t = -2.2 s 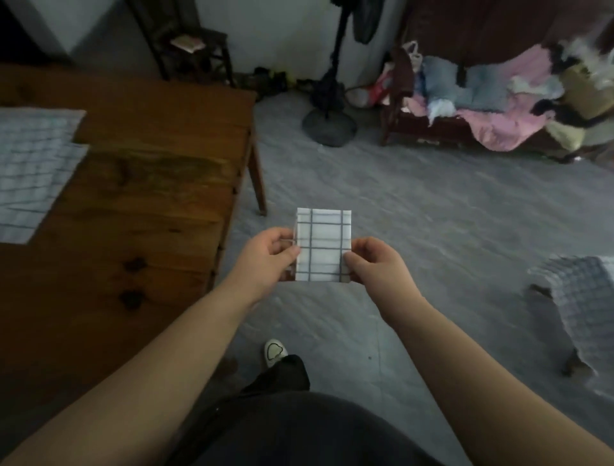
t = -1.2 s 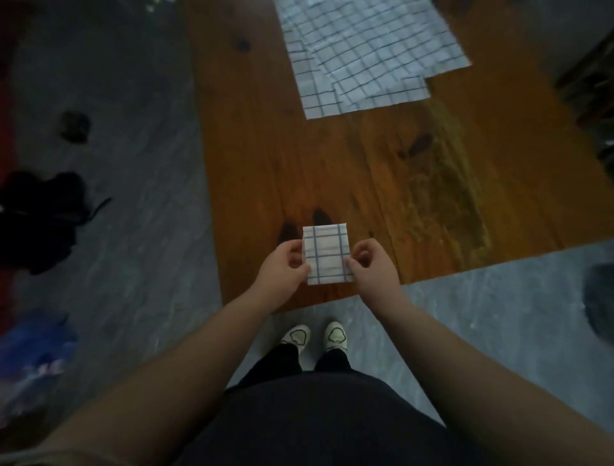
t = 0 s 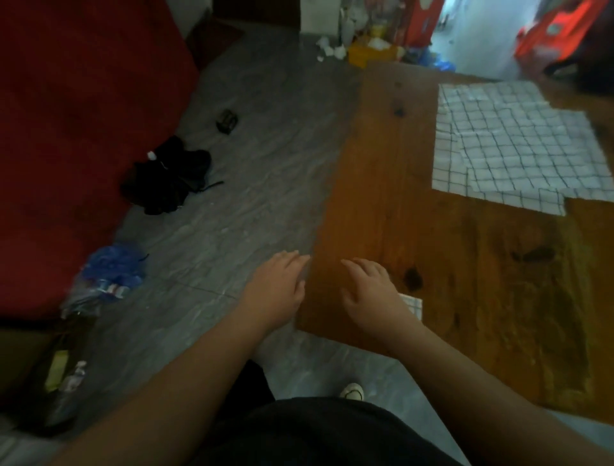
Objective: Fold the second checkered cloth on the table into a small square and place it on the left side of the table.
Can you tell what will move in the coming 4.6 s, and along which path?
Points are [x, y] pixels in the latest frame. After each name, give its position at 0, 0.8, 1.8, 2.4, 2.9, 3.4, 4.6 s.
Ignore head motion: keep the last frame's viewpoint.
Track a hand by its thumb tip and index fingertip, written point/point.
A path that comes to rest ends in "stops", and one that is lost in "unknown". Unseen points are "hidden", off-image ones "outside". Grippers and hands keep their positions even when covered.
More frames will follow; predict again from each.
left hand: [304, 277]/[307, 249] [127, 157]/[127, 134] outside outside outside outside [555, 61]/[564, 76]
right hand: [342, 285]/[344, 255] [173, 149]/[183, 127] outside outside outside outside [497, 68]/[494, 84]

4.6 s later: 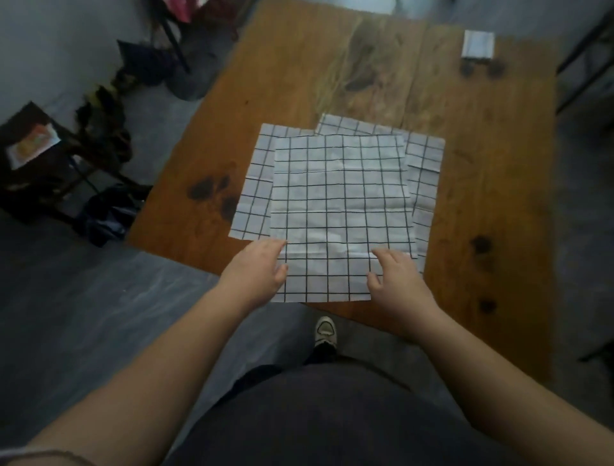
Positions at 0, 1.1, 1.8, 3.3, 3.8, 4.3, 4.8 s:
white checkered cloth: [342, 217] [324, 230] [314, 224] [322, 215] [316, 214] stops
left hand: [286, 262]/[285, 234] [251, 292]/[258, 288] [232, 220]/[238, 213] [278, 258]/[289, 228] [260, 263]/[268, 235] [287, 272]/[295, 240] [245, 262]/[251, 235]
right hand: [369, 272]/[375, 245] [352, 327]/[349, 320] [373, 267]/[371, 260] [302, 264]/[308, 237] [324, 276]/[337, 252] [295, 274]/[305, 246] [344, 282]/[355, 257]

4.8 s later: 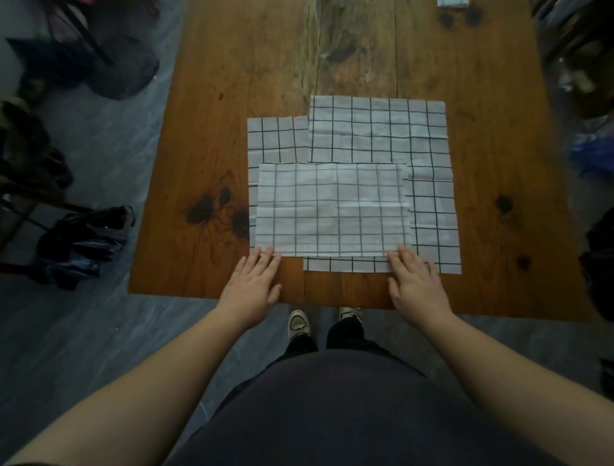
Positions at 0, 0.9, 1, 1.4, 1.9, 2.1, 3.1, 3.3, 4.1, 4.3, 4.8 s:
white checkered cloth: [333, 209] [332, 207] [331, 206] [320, 206] [286, 240] [264, 243] [457, 234] [525, 233] [606, 257] [599, 247] [536, 223]
left hand: [280, 280]/[277, 248] [325, 256]/[326, 243] [326, 256]/[330, 234] [302, 239]/[312, 220] [247, 209]/[263, 194] [247, 205]/[258, 194] [434, 162]/[454, 170] [523, 155]/[532, 165] outside outside [530, 151]/[529, 157]
right hand: [390, 275]/[393, 246] [362, 250]/[362, 249] [361, 247]/[361, 247] [350, 251]/[350, 243] [322, 213]/[314, 193] [308, 215]/[296, 184] [512, 198]/[502, 211] [572, 186]/[563, 201] outside outside [607, 209]/[595, 211]

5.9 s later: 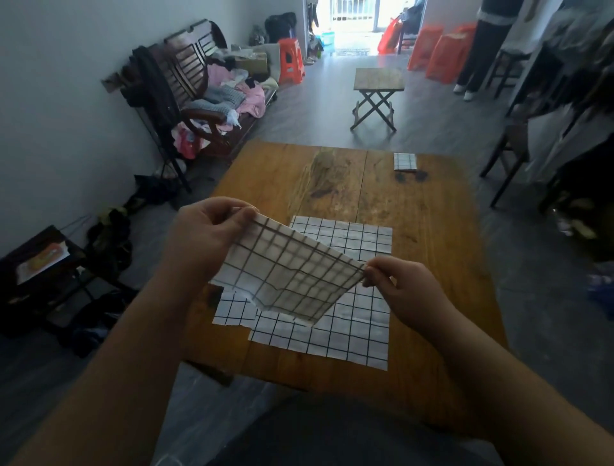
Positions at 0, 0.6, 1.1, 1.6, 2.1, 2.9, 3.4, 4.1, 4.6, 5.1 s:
white checkered cloth: [286, 269] [279, 274] [312, 293] [320, 268] [320, 251] [320, 229] [320, 214] [329, 223] [322, 246] [345, 241]
left hand: [254, 209]/[260, 211] [278, 221]/[283, 223] [309, 234]/[312, 210] [323, 228]/[332, 227] [316, 212]/[322, 210] [311, 184]/[317, 189] [322, 175]/[320, 178] [312, 193]/[320, 197] [324, 216]/[323, 225] [300, 251]/[304, 256]
right hand: [367, 269]/[359, 275] [327, 270]/[322, 254] [335, 253]/[327, 259] [340, 236]/[336, 232] [346, 219]/[343, 222] [355, 192]/[350, 194] [354, 179]/[350, 181] [351, 188]/[349, 191] [331, 198]/[328, 201] [368, 193]/[365, 197]

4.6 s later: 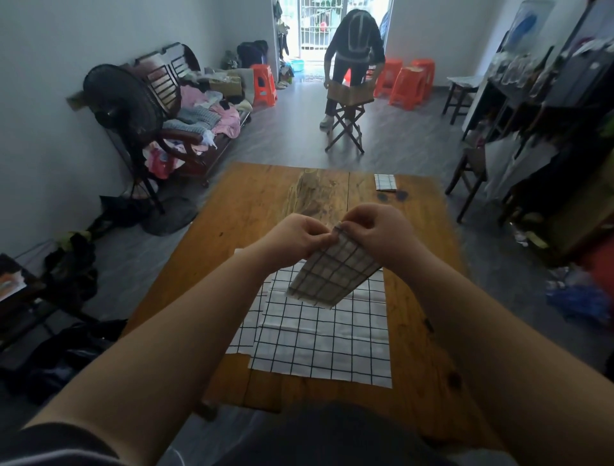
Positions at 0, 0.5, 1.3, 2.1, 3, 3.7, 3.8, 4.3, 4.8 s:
white checkered cloth: [336, 267] [357, 262] [374, 278] [350, 267] [338, 263] [336, 287] [339, 291] [345, 295] [345, 282]
left hand: [336, 238]/[334, 247] [311, 273]/[315, 278] [332, 293]/[335, 302] [331, 253]/[336, 258] [309, 255]/[316, 252] [321, 262]/[327, 260] [328, 263]/[334, 261] [341, 262]/[340, 264] [337, 246]/[338, 251]
right hand: [343, 221]/[340, 223] [377, 215]/[374, 219] [396, 232]/[390, 234] [397, 223]/[386, 234] [365, 256]/[358, 251] [354, 268]/[347, 265] [345, 269]/[340, 272] [346, 267]/[343, 273] [362, 262]/[359, 273]

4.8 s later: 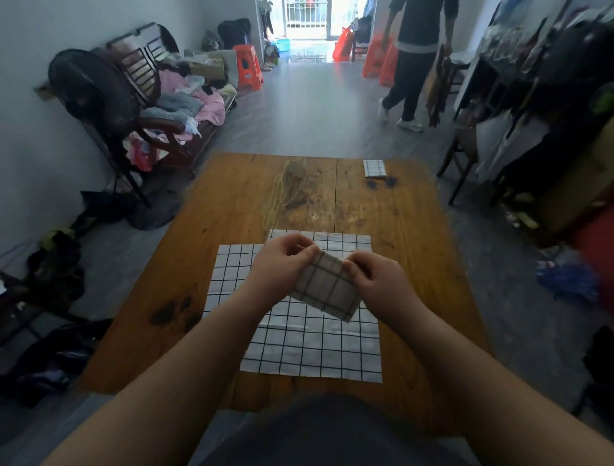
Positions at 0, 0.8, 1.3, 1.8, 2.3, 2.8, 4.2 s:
white checkered cloth: [327, 284] [324, 306] [269, 300] [252, 316] [334, 355] outside outside
left hand: [317, 247]/[319, 252] [315, 265]/[319, 270] [260, 266]/[264, 271] [224, 301]/[229, 304] [317, 347]/[327, 347] outside outside
right hand: [344, 262]/[342, 274] [332, 279]/[335, 295] [278, 278]/[276, 278] [263, 288]/[258, 302] [359, 334]/[347, 341] outside outside

